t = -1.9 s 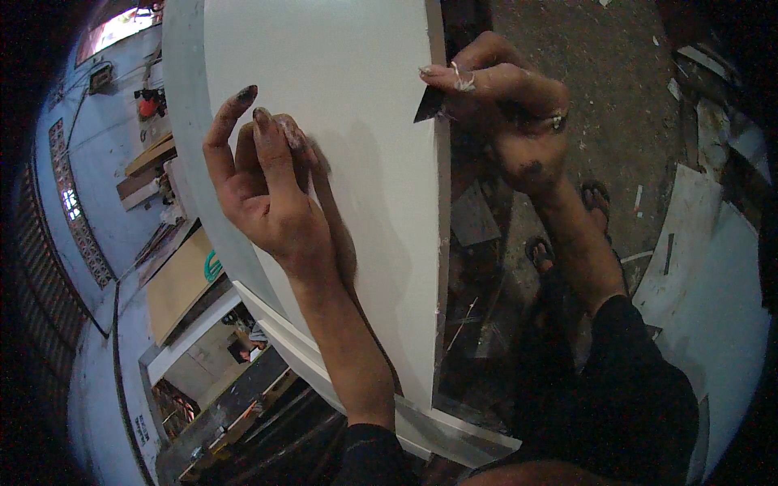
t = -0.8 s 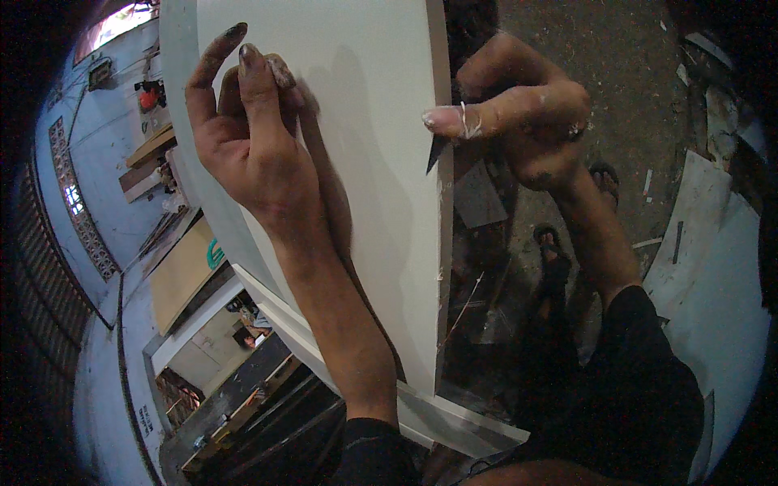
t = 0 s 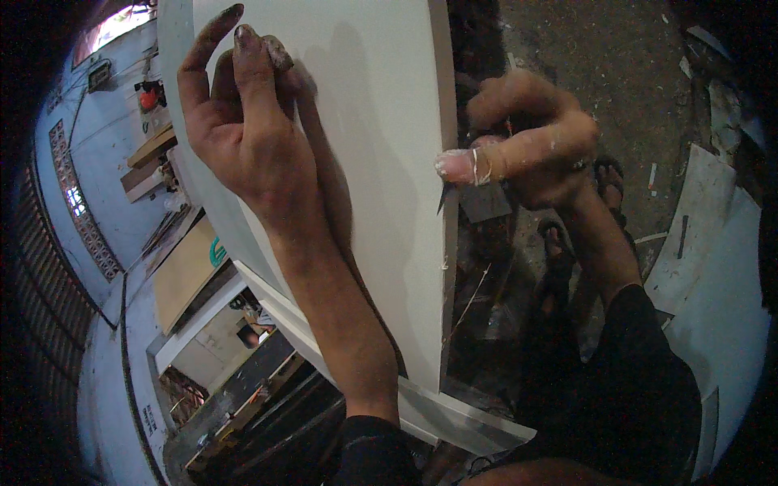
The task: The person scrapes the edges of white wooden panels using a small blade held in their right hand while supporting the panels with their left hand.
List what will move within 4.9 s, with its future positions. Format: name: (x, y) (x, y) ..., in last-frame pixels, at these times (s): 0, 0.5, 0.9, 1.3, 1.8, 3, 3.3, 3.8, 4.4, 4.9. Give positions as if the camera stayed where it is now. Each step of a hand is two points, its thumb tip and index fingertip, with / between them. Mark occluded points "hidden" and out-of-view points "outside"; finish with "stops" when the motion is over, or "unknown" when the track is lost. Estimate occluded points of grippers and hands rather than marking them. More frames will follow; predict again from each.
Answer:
small dark metal blade: (445, 193) (448, 220) (450, 178) (445, 204) (446, 225) (449, 292) (508, 215) (603, 175) (607, 183) (605, 199)
left hand: (245, 43)/(227, 30) (245, 40)/(228, 24) (261, 118)/(233, 75) (271, 162)/(230, 112) (271, 153)/(233, 101) (271, 139)/(234, 88) (307, 128)/(270, 71) (446, 193)/(328, 129) (384, 191)/(303, 142) (416, 193)/(389, 156)
right hand: (471, 164)/(453, 175) (479, 210)/(459, 199) (472, 163)/(452, 159) (467, 187)/(453, 186) (465, 212)/(455, 214) (474, 290)/(457, 282) (540, 229)/(522, 204) (608, 189)/(606, 173) (615, 195)/(613, 182) (610, 209)/(608, 192)

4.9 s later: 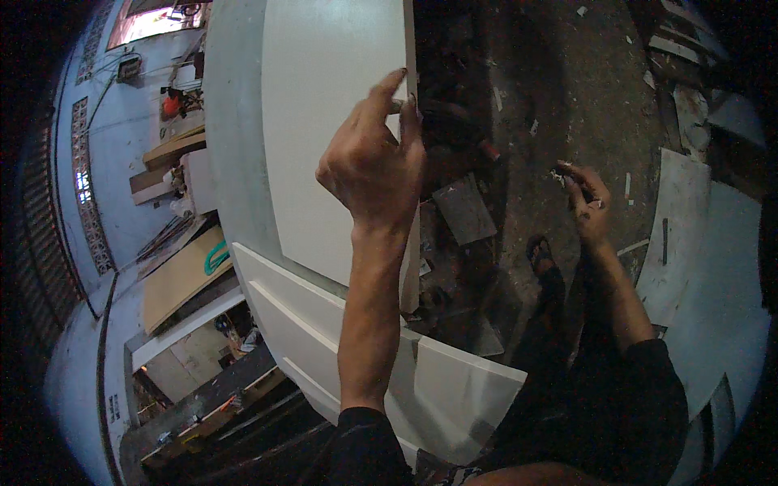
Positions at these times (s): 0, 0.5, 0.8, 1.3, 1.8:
small dark metal blade: (562, 171) (468, 145) (438, 156) (435, 132) (440, 157)
left hand: (409, 107)/(397, 78) (375, 88)/(319, 44) (380, 85)/(343, 53) (385, 87)/(349, 57) (397, 86)/(364, 52)
right hand: (568, 180)/(564, 165) (479, 156)/(469, 137) (452, 164)/(443, 146) (456, 144)/(446, 123) (459, 168)/(443, 145)

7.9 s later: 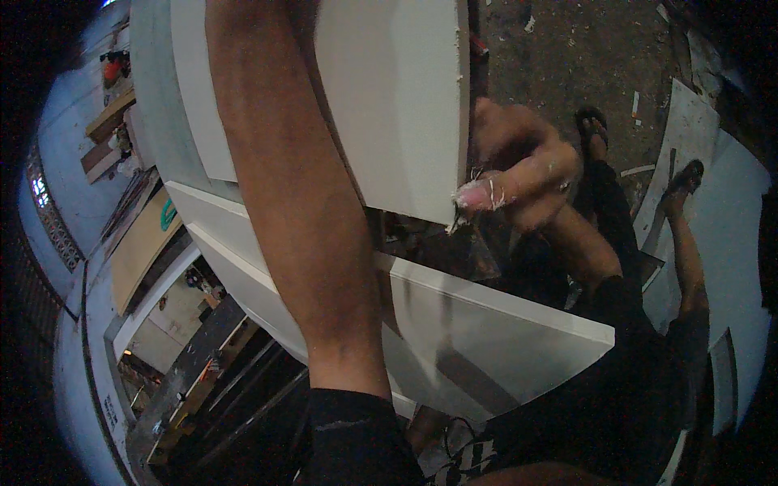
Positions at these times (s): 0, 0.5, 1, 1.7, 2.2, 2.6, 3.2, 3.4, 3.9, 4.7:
small dark metal blade: (457, 216) (480, 199) (504, 154) (558, 148) (602, 140) (608, 136) (605, 132) (607, 133) (606, 119) (690, 130)
right hand: (491, 210)/(467, 190) (513, 219)/(486, 186) (520, 162)/(510, 147) (573, 152)/(581, 119) (599, 147)/(612, 117) (610, 143)/(623, 110) (614, 143)/(623, 108) (616, 143)/(624, 108) (617, 132)/(614, 99) (697, 184)/(715, 105)

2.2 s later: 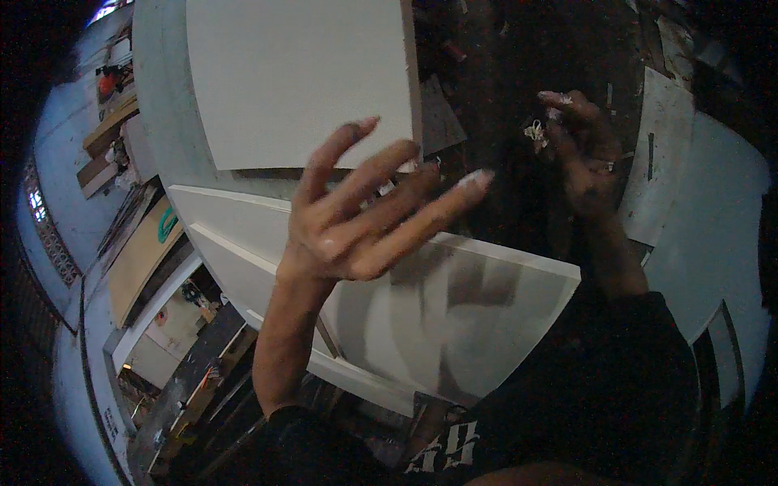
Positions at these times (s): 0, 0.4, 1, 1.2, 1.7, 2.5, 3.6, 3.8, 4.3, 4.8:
small dark metal blade: (546, 123) (553, 120) (551, 117) (553, 118) (549, 106) (588, 93) hidden hidden hidden hidden
left hand: (445, 206)/(479, 188) (449, 245)/(471, 239) (413, 169)/(378, 144) (415, 172)/(387, 144) (370, 205)/(298, 180) (447, 188)/(414, 153) unknown
right hand: (546, 129)/(550, 103) (557, 125)/(563, 97) (560, 126)/(564, 95) (562, 125)/(565, 95) (560, 116)/(554, 89) (599, 129)/(613, 69) unknown

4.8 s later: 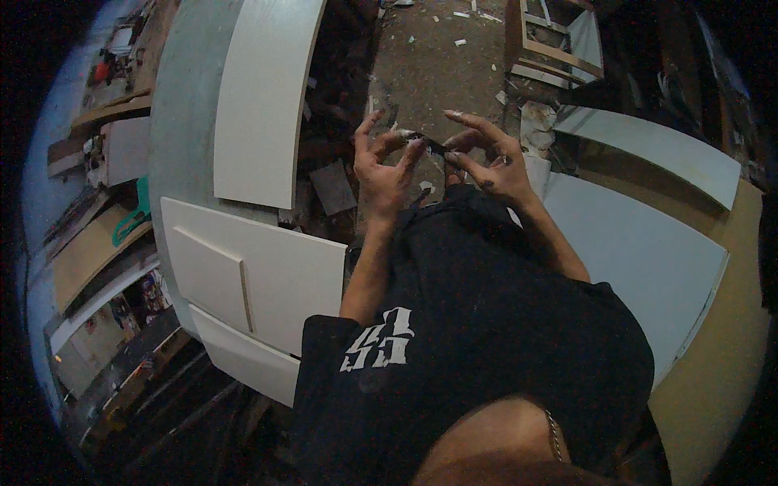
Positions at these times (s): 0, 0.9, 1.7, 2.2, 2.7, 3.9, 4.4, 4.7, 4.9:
small dark metal blade: (430, 145) (422, 146) (413, 143) (407, 146) (405, 147) (420, 152) (363, 141) (326, 174) (304, 183)
left hand: (419, 139)/(382, 115) (381, 164)/(358, 140) (413, 161)/(369, 130) (394, 154)/(358, 137) (397, 165)/(357, 148) (394, 155)/(372, 150) (326, 163)/(299, 154) (287, 199)/(270, 202) (269, 209)/(260, 217)
right hand: (454, 161)/(450, 116) (438, 167)/(436, 136) (430, 170)/(425, 140) (415, 176)/(412, 141) (410, 186)/(408, 149) (413, 182)/(410, 150) (349, 175)/(338, 149) (311, 205)/(295, 186) (299, 213)/(280, 198)

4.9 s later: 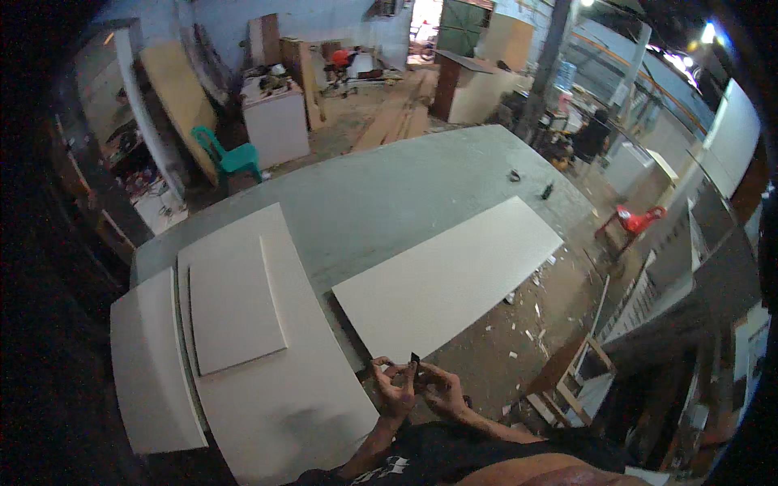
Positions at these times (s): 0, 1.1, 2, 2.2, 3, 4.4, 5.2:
small dark metal blade: (413, 367) (480, 266) stops
right hand: (420, 389)/(418, 367) (504, 356)/(498, 353) (527, 357)/(521, 356) (524, 347)/(521, 345) (466, 354)/(465, 349) (463, 440)/(454, 436) (472, 263)/(487, 259)

